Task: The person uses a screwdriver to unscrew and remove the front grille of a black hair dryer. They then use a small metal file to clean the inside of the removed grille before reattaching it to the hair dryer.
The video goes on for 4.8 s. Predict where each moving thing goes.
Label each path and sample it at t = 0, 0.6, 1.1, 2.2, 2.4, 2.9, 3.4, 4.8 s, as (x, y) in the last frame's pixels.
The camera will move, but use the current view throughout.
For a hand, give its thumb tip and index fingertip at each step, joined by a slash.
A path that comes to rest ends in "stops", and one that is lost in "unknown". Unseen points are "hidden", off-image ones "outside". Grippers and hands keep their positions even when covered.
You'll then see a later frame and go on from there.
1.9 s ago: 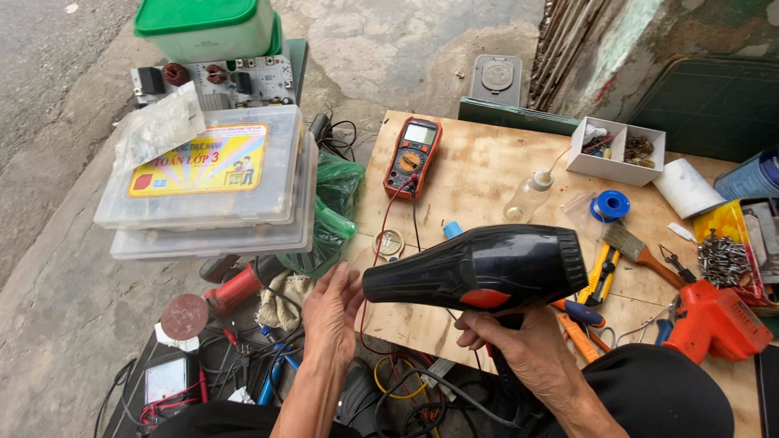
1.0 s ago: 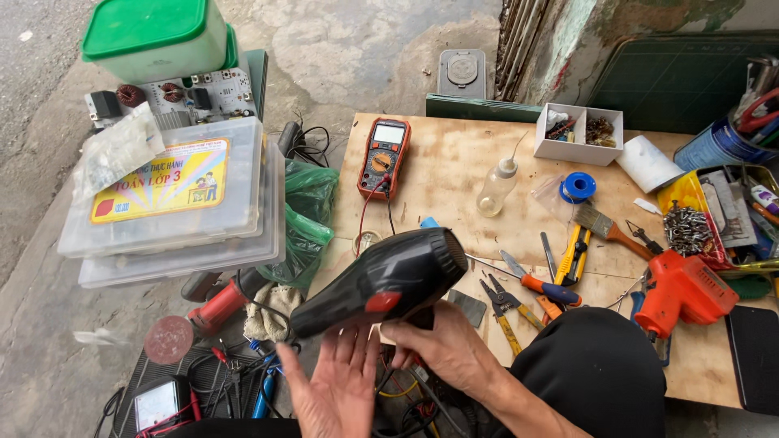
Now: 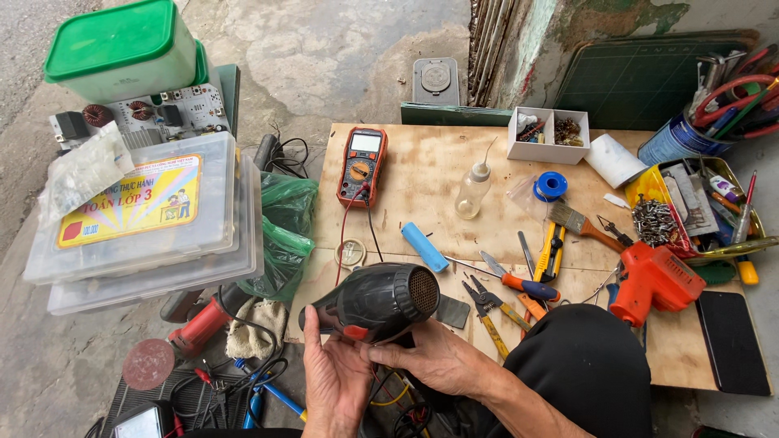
black hair dryer: (370, 303) (354, 306) (381, 320) (373, 346) (373, 345) (373, 343) (368, 339) (400, 296)
black plastic grille ring: (421, 292) (416, 291) (431, 314) (422, 347) (425, 346) (433, 338) (462, 290) (481, 241)
round metal mesh grille: (424, 292) (417, 292) (428, 316) (419, 350) (422, 349) (431, 339) hidden (493, 253)
left hand: (307, 308)/(350, 299) (284, 310)/(319, 285) (327, 318)/(368, 305) (326, 334)/(366, 327) (322, 331)/(363, 326) (313, 337)/(354, 326) (316, 334)/(346, 324) (356, 302)/(369, 300)
right hand: (367, 351)/(358, 337) (438, 312)/(426, 285) (403, 335)/(424, 288) (400, 373)/(412, 321) (405, 371)/(415, 323) (410, 372)/(423, 312) (474, 289)/(459, 281) (506, 247)/(501, 239)

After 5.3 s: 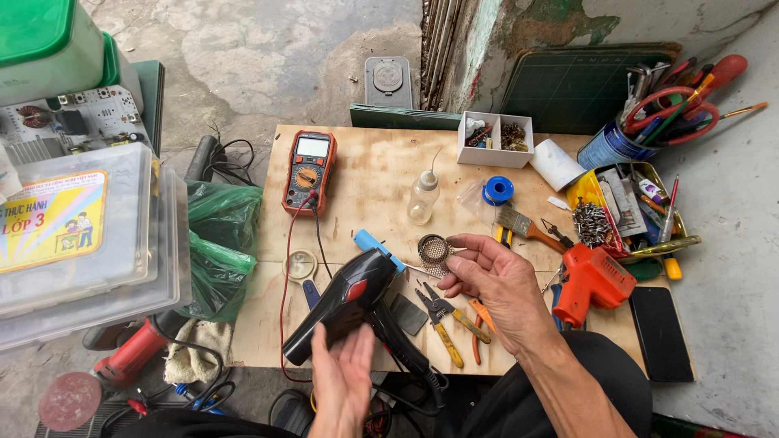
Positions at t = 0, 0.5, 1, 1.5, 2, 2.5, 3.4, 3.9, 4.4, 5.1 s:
round metal mesh grille: (439, 260) (410, 319) (411, 311) (398, 326) (403, 333) (403, 335) (395, 342) (398, 341) (397, 342) (401, 337)
left hand: (316, 328)/(344, 335) (404, 312)/(411, 312) (405, 329)/(406, 314) (385, 341)/(374, 317) (397, 331)/(400, 325) (391, 331)/(402, 329) (377, 331)/(390, 339) (378, 350)/(400, 330) (378, 332)/(391, 346) (398, 341)/(395, 323)
right hand: (450, 260)/(445, 244) (421, 316)/(412, 302) (424, 304)/(415, 295) (412, 313)/(406, 296) (411, 319)/(406, 304) (412, 318)/(406, 305) (404, 329)/(398, 316) (406, 324)/(399, 313) (404, 328)/(398, 317) (408, 323)/(402, 308)

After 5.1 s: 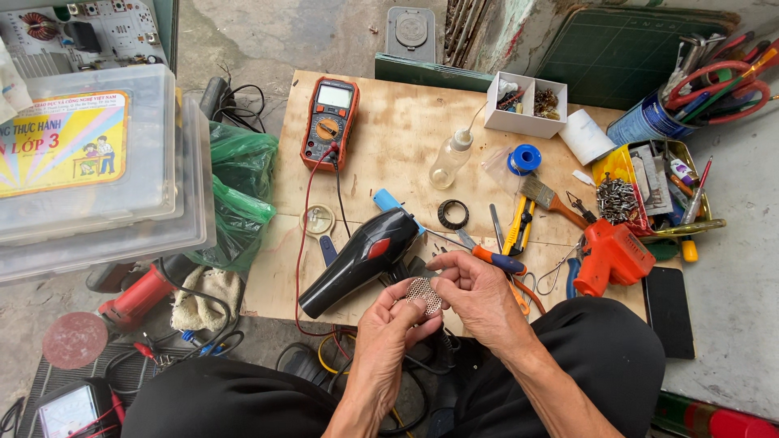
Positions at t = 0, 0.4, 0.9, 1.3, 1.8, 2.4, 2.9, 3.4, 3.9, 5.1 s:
round metal mesh grille: (424, 296) (417, 285) (412, 281) (379, 291) (382, 285) hidden hidden (413, 297) (414, 303) (409, 295)
gray sandpaper piece: (417, 268) (417, 268) (417, 268) (417, 268) (417, 275) (413, 292) (426, 294) (470, 288) (436, 292) (434, 303)
left hand: (422, 299)/(416, 282) (389, 278)/(402, 268) (400, 294)/(406, 280) (367, 284)/(377, 293) (379, 290)/(380, 277) (401, 294)/(415, 276) (411, 301)/(427, 287) (403, 296)/(416, 280) (404, 297)/(409, 284) (404, 294)/(407, 287)
right hand: (432, 283)/(426, 268) (433, 282)/(428, 277) (441, 277)/(433, 261) (449, 259)/(446, 255) (424, 277)/(433, 275) (408, 274)/(416, 285) (421, 284)/(423, 280) (463, 272)/(466, 269) (426, 283)/(433, 283) (422, 297)/(430, 306)

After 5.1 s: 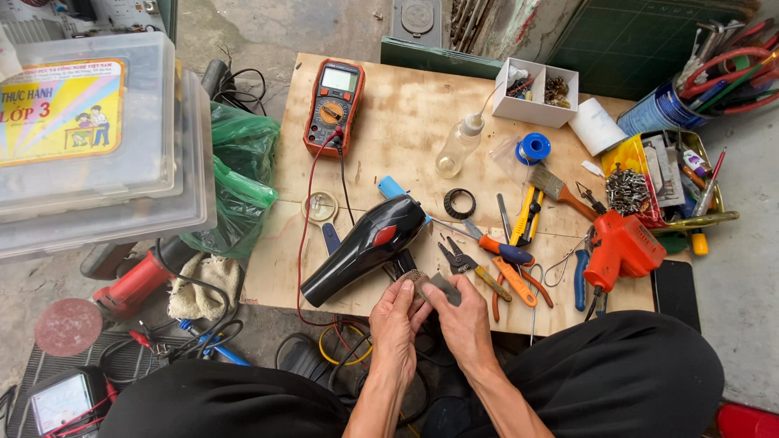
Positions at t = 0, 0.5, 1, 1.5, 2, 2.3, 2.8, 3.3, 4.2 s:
round metal mesh grille: (414, 285) (413, 285) (412, 286) (409, 286) (410, 287) (408, 286) (411, 288) (414, 281) (432, 300)
gray sandpaper piece: (443, 290) (443, 277) (433, 269) (454, 281) (433, 273) (427, 268) (423, 269) (441, 266) (454, 284)
left hand: (409, 283)/(411, 276) (408, 284)/(409, 277) (407, 284)/(410, 275) (404, 283)/(407, 275) (402, 284)/(404, 276) (403, 283)/(406, 275) (406, 281)/(410, 272) (419, 281)/(411, 271) (433, 289)/(442, 286)
right hand: (428, 286)/(436, 295) (429, 274)/(439, 281) (420, 268)/(434, 276) (439, 277)/(442, 274) (422, 271)/(431, 272) (419, 266)/(429, 266) (413, 270)/(421, 266) (428, 263)/(435, 270) (436, 278)/(441, 285)

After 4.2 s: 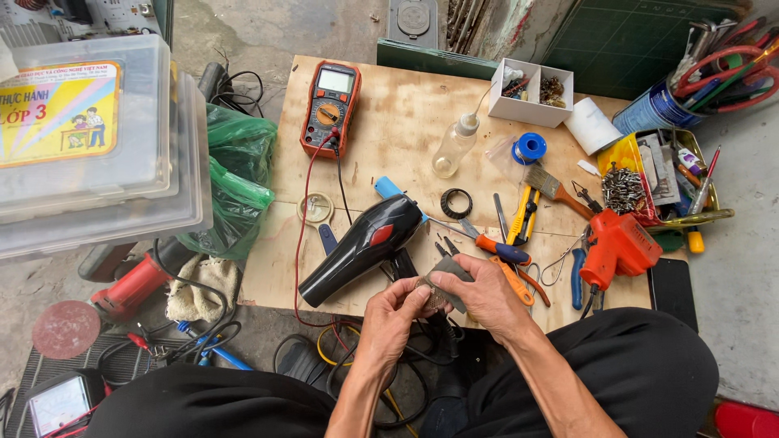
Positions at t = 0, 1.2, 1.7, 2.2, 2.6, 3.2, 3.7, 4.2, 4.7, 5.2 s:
black plastic grille ring: (455, 203) (455, 203) (455, 203) (455, 203) (455, 203) (455, 203) (457, 200) (464, 206) (433, 278) (437, 290)
round metal mesh grille: (427, 298) (417, 285) (418, 292) (414, 283) (411, 282) (411, 276) (410, 295) (403, 260) (419, 274) (437, 290)
gray sandpaper piece: (449, 282) (442, 289) (443, 288) (462, 280) (444, 273) (480, 245) (467, 255) stops
left hand: (429, 287)/(438, 285) (414, 286)/(424, 271) (416, 289)/(429, 284) (415, 292)/(418, 277) (417, 291)/(419, 269) (409, 283)/(408, 265) (405, 277)/(408, 286) (398, 265)/(400, 244) (443, 300)/(443, 273) (417, 300)/(409, 270)
right hand: (432, 276)/(437, 284) (431, 276)/(424, 274) (436, 284)/(426, 277) (453, 260)/(449, 269) (428, 265)/(435, 274) (478, 248)/(485, 238) (449, 211)/(468, 187) (455, 212)/(464, 199) (456, 273)/(444, 260) (457, 276)/(433, 281)

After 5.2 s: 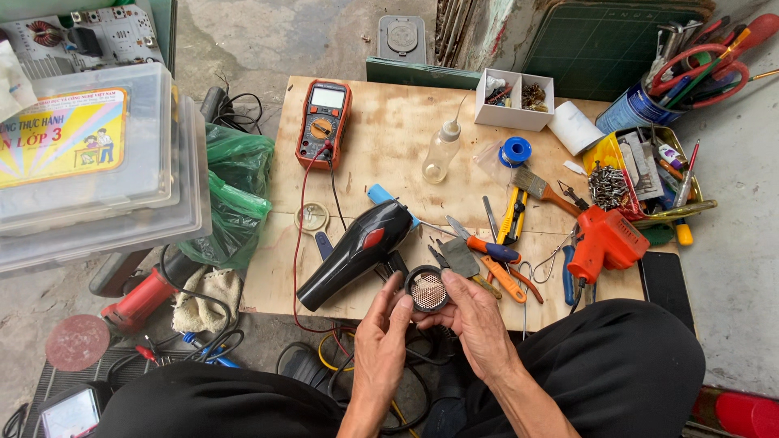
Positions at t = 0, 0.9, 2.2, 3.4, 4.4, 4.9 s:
black hair dryer: (362, 247) (362, 247) (362, 247) (354, 295) (310, 383) (311, 377)
black plastic grille ring: (427, 291) (422, 298) (422, 283) (452, 244) (351, 308) (344, 312)
round metal mesh grille: (427, 291) (423, 299) (419, 285) (448, 250) (362, 310) (357, 312)
left hand: (407, 300)/(401, 274) (406, 302)/(408, 291) (407, 279)/(404, 281) (388, 315)/(333, 262) (346, 386)/(269, 360) (347, 380)/(271, 358)
right hand: (446, 276)/(423, 283) (423, 302)/(423, 297) (440, 274)/(421, 275) (471, 238)/(440, 243) (378, 291)/(357, 303) (372, 293)/(351, 306)

